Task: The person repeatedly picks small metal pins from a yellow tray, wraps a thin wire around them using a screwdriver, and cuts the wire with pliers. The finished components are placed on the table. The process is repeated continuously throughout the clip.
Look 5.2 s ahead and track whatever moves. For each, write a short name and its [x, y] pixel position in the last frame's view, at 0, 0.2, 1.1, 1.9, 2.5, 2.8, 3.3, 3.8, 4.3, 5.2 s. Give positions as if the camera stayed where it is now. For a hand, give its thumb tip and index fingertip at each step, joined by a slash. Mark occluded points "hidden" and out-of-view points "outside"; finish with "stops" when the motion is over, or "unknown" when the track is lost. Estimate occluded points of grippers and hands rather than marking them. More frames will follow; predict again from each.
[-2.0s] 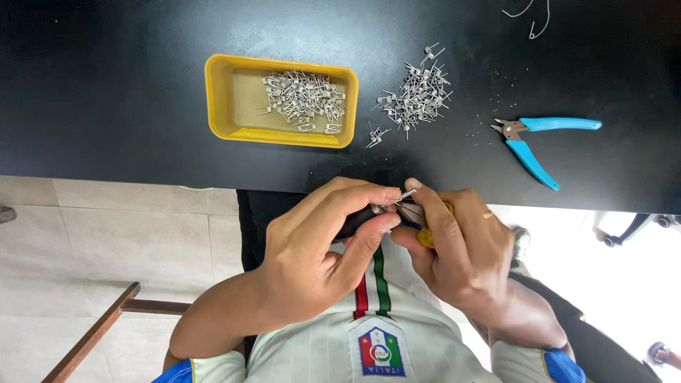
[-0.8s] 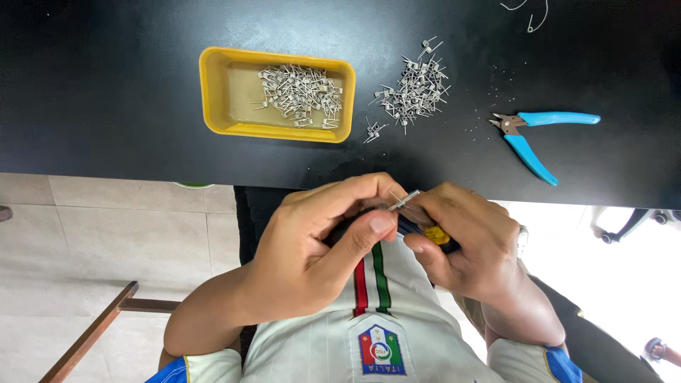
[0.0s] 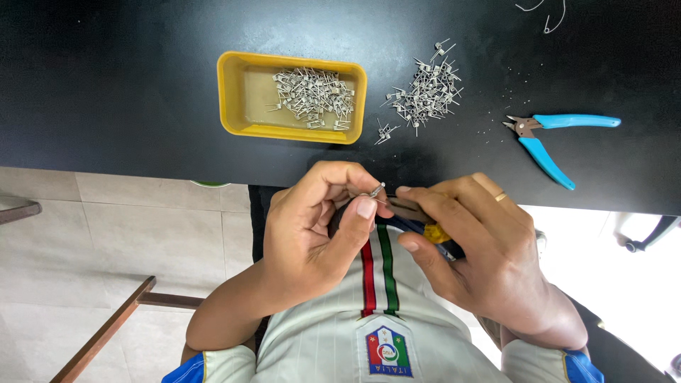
black-handled screwdriver: [349, 210] [347, 212] [373, 226] [362, 248] [354, 263] [369, 244] [404, 242] [370, 212] [376, 224] [359, 218]
yellow-handled needle-nose pliers: [434, 229] [431, 234] [425, 251] [443, 267] [440, 268] [459, 252] [486, 240] [459, 231] [440, 236] [451, 236]
small metal coil spring: [373, 196] [376, 201] [378, 228] [372, 262] [375, 265] [397, 249] [436, 231] [422, 197] [423, 206] [417, 200]
left hand: [370, 204]/[372, 189] [371, 208]/[374, 193] [371, 229]/[363, 218] [370, 283]/[359, 257] [368, 276]/[365, 260] [392, 248]/[383, 255] [435, 255]/[437, 230] [403, 215]/[417, 193] [402, 228]/[417, 203] [396, 222]/[404, 200]
right hand: [403, 240]/[406, 196] [402, 246]/[399, 200] [388, 262]/[408, 211] [410, 280]/[415, 236] [412, 280]/[411, 236] [439, 260]/[422, 226] [441, 238]/[441, 223] [443, 239]/[431, 215] [454, 259]/[412, 238] [435, 249]/[422, 205]

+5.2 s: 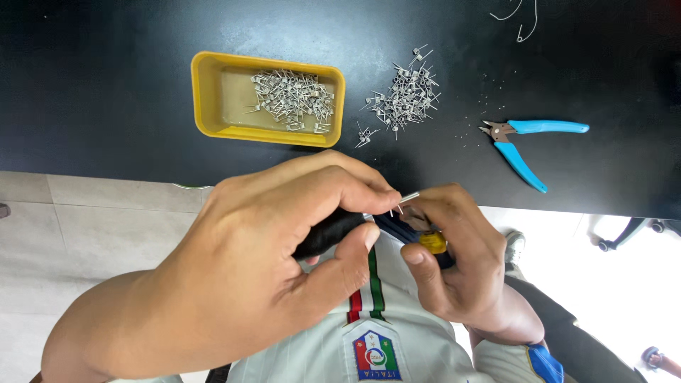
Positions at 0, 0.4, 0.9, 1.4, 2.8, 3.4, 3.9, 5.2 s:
black-handled screwdriver: [338, 226] [342, 232] [331, 220] [334, 205] [364, 219] [365, 218] [358, 204] [315, 190]
yellow-handled needle-nose pliers: [431, 240] [425, 244] [431, 230] [570, 172] [498, 230] [496, 228] [504, 200] [468, 124]
blue-handled wire cutters: [520, 141] [520, 141] [520, 141] [529, 152] [468, 228] [467, 226] [458, 207] [538, 142]
small metal coil spring: [396, 207] [397, 210] [385, 200] [379, 195] [408, 219] [407, 217] [401, 200] hidden
left hand: [374, 230]/[383, 207] [368, 234]/[385, 215] [363, 224]/[375, 202] [362, 211]/[376, 199] [388, 227]/[409, 222] [389, 228]/[408, 221] [385, 210]/[401, 205] [343, 190]/[359, 180]
right hand: [415, 255]/[404, 209] [400, 256]/[413, 209] [418, 249]/[403, 202] [525, 173]/[549, 127] [436, 256]/[467, 201] [436, 255]/[468, 201] [420, 236]/[484, 181] [455, 88]/[440, 101]

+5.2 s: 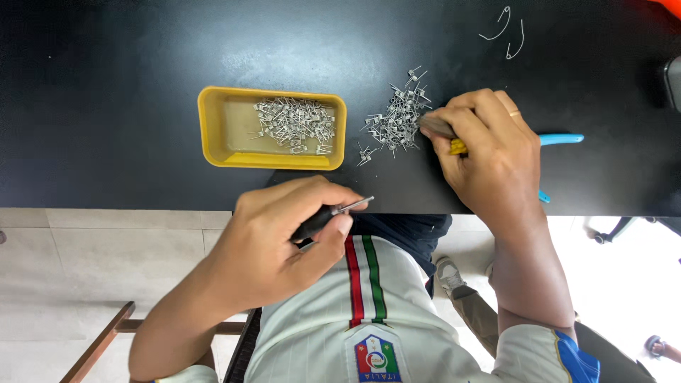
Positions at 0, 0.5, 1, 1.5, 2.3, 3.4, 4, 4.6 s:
black-handled screwdriver: [318, 219] [357, 215] [366, 222] [350, 221] [355, 232] [363, 236] [335, 220] [342, 241]
yellow-handled needle-nose pliers: [459, 145] [491, 190] [472, 233] [443, 228] [421, 246] [430, 251] [435, 246] [427, 260]
small metal coil spring: hidden [443, 172] [415, 209] [380, 200] [388, 214] [393, 226] [364, 212] [371, 228]
left hand: [344, 219]/[358, 206] [381, 219]/[386, 196] [389, 222]/[394, 212] [379, 219]/[378, 192] [379, 230]/[381, 211] [385, 236]/[401, 220] [358, 219]/[362, 202] [368, 238]/[371, 221]
right hand: [444, 111]/[431, 124] [448, 167]/[467, 174] [422, 203]/[418, 199] [420, 235]/[407, 198] [389, 248]/[409, 208] [413, 262]/[409, 232] [412, 259]/[404, 203] [399, 266]/[401, 225]

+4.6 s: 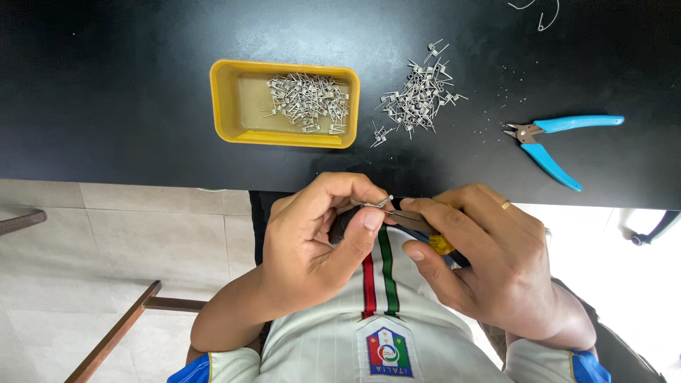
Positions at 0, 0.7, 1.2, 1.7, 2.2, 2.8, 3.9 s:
black-handled screwdriver: [348, 218] [378, 232] [373, 232] [350, 245] [348, 255] [326, 252] [349, 227]
yellow-handled needle-nose pliers: [438, 242] [438, 252] [433, 255] [440, 261] [427, 273] [429, 258] [452, 234]
small metal coil spring: [379, 205] [383, 232] [376, 234] [363, 257] [360, 268] [362, 259] [406, 206]
left hand: [375, 216]/[380, 199] [376, 237]/[370, 222] [374, 236]/[367, 225] [361, 267]/[348, 256] [353, 287]/[347, 266] [344, 260]/[347, 257] [387, 228]/[400, 205]
right hand: [408, 247]/[412, 205] [407, 261]/[411, 217] [399, 261]/[417, 219] [411, 274]/[415, 231] [395, 288]/[400, 240] [403, 270]/[396, 233] [435, 248]/[420, 212]

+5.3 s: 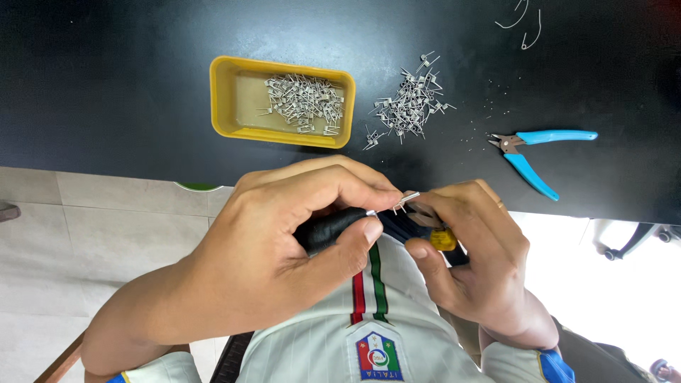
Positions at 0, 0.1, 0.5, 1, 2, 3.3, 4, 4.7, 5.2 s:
black-handled screwdriver: [339, 223] [341, 225] [335, 225] [323, 217] [264, 159] [367, 214] [336, 200] [359, 212] [346, 220]
yellow-handled needle-nose pliers: [442, 237] [438, 238] [427, 241] [411, 235] [492, 169] [463, 228] [423, 230] [418, 243] [422, 238]
small metal coil spring: [398, 205] [398, 207] [392, 207] [373, 203] hidden hidden hidden hidden hidden
small metal coil spring: hidden hidden hidden hidden hidden [414, 199] [365, 182] [377, 205] [377, 208]
left hand: [377, 222]/[394, 204] [376, 222]/[396, 204] [370, 223]/[388, 204] [358, 216]/[369, 203] [288, 157]/[321, 93] [386, 212]/[391, 204] [360, 200]/[360, 176] [369, 216]/[373, 196] [369, 218]/[391, 214]
right hand: [416, 247]/[415, 204] [411, 250]/[413, 204] [402, 250]/[413, 199] [395, 251]/[392, 222] [475, 142]/[462, 138] [407, 208]/[417, 205] [396, 242]/[388, 194] [393, 256]/[387, 211] [395, 244]/[395, 211]

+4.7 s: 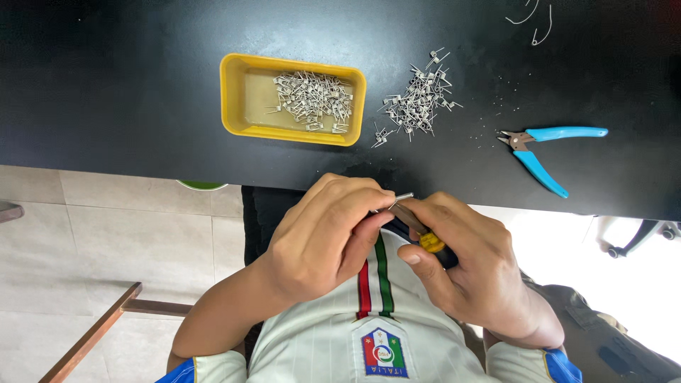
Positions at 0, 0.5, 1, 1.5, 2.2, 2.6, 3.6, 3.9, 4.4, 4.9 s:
black-handled screwdriver: [373, 211] [361, 219] [338, 204] [341, 216] [369, 223] [369, 227] [347, 247] [346, 258] [346, 245] [373, 244]
yellow-handled needle-nose pliers: [431, 242] [435, 237] [444, 230] [429, 236] [428, 248] [421, 251] [424, 269] [418, 271] [453, 251] [470, 241]
small metal coil spring: [390, 203] [393, 206] [367, 192] [373, 203] [378, 224] [374, 229] [359, 262] [351, 268] [387, 247] [423, 224]
left hand: [383, 214]/[388, 195] [386, 216]/[406, 212] [363, 199]/[362, 185] [367, 213]/[370, 194] [370, 230]/[366, 216] [371, 232]/[358, 221] [355, 284]/[347, 260] [344, 278]/[342, 263] [365, 253]/[375, 236] [403, 246]/[423, 220]
right hand: [407, 255]/[399, 209] [408, 242]/[406, 209] [417, 232]/[413, 187] [396, 242]/[397, 198] [395, 250]/[403, 204] [385, 255]/[401, 209] [391, 277]/[396, 232] [385, 278]/[389, 235] [424, 264]/[404, 225] [425, 229]/[433, 221]

